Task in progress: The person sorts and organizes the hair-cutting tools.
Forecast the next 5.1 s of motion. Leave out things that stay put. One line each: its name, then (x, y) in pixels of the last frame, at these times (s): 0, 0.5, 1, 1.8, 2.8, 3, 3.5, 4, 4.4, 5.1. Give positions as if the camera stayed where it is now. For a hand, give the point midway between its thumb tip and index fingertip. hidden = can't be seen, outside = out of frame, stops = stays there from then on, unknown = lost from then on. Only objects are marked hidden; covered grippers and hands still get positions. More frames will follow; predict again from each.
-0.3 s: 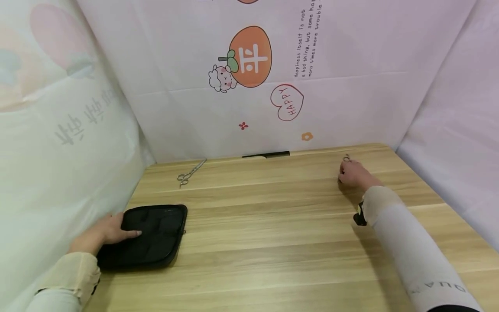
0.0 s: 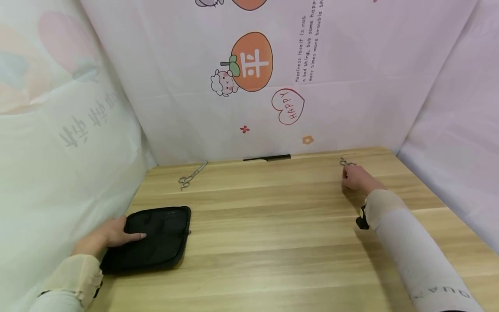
black zippered tool case: (148, 239) (165, 239) (193, 240) (232, 233) (254, 227) (257, 226) (266, 223) (275, 220) (282, 220) (285, 222)
silver thinning shears: (347, 167) (347, 175) (348, 179) (343, 181) (318, 181) (314, 182) (299, 188) (288, 195) (285, 198) (278, 207)
left hand: (140, 227) (155, 225) (180, 224) (214, 221) (233, 216) (237, 215) (245, 213) (253, 211) (260, 211) (259, 207)
right hand: (350, 179) (357, 184) (360, 186) (358, 188) (336, 191) (332, 192) (318, 197) (309, 204) (306, 206) (298, 213)

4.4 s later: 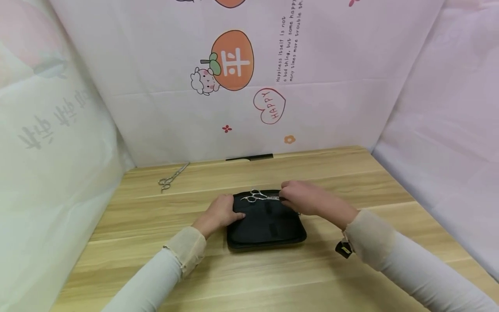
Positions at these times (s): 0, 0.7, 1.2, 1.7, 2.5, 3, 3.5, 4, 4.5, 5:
silver thinning shears: (268, 198) (261, 206) (257, 210) (253, 215) (245, 214) (233, 210) (223, 206) (226, 205) (233, 203) (237, 202)
left hand: (244, 211) (243, 207) (251, 211) (249, 218) (244, 220) (231, 216) (224, 212) (227, 207) (234, 206) (236, 202)
right hand: (289, 204) (281, 212) (275, 215) (270, 219) (279, 215) (289, 210) (288, 219) unknown

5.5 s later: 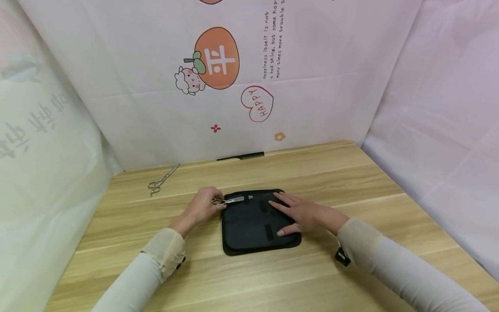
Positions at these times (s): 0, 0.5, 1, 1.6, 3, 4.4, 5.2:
silver thinning shears: (231, 200) (237, 199) (242, 198) (246, 198) stops
left hand: (230, 204) (238, 203) (243, 202) (244, 199) (244, 204) (235, 201) (174, 182)

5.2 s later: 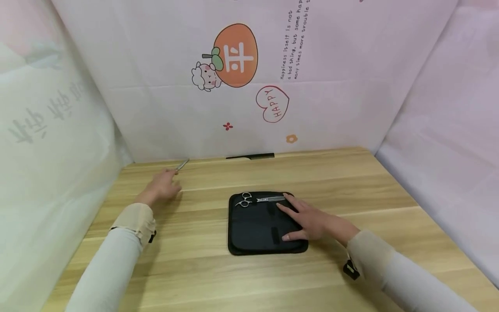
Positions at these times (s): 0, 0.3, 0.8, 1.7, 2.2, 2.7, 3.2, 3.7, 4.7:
silver hair-cutting scissors: (174, 172) (171, 174) (171, 177) (180, 187) (181, 188) (182, 189) (177, 195) (179, 199) (183, 201)
left hand: (184, 179) (172, 178) (173, 183) (178, 194) (181, 197) (188, 190) (186, 194) (185, 199) (190, 204)

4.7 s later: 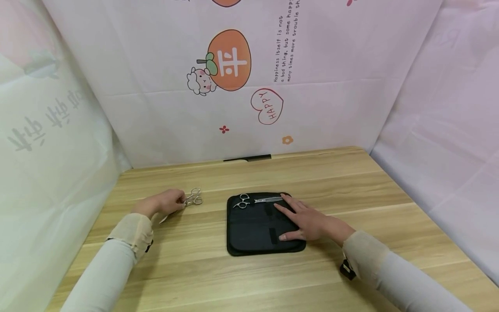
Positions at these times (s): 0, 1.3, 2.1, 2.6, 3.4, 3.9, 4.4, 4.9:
silver hair-cutting scissors: (181, 204) (210, 196) (233, 205) (248, 209) (272, 198) (294, 201) (296, 204) (287, 207)
left hand: (188, 206) (219, 201) (244, 208) (257, 214) (241, 208) (239, 210) (243, 209) (243, 210)
right hand: (282, 221) (282, 207) (252, 203) (263, 212) (289, 200) (311, 205) (314, 207) (306, 209)

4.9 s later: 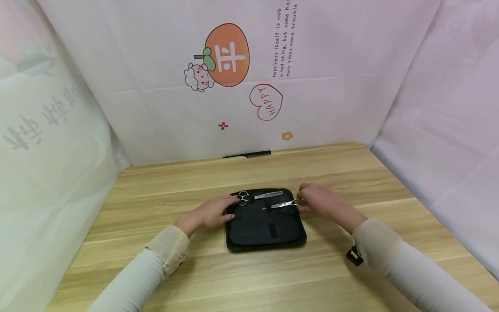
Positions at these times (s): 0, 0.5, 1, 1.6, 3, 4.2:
silver hair-cutting scissors: (286, 204) (279, 203) (274, 205) (273, 205) (264, 207) (263, 207)
right hand: (305, 206) (297, 203) (291, 203) (288, 204) (277, 206) (278, 207)

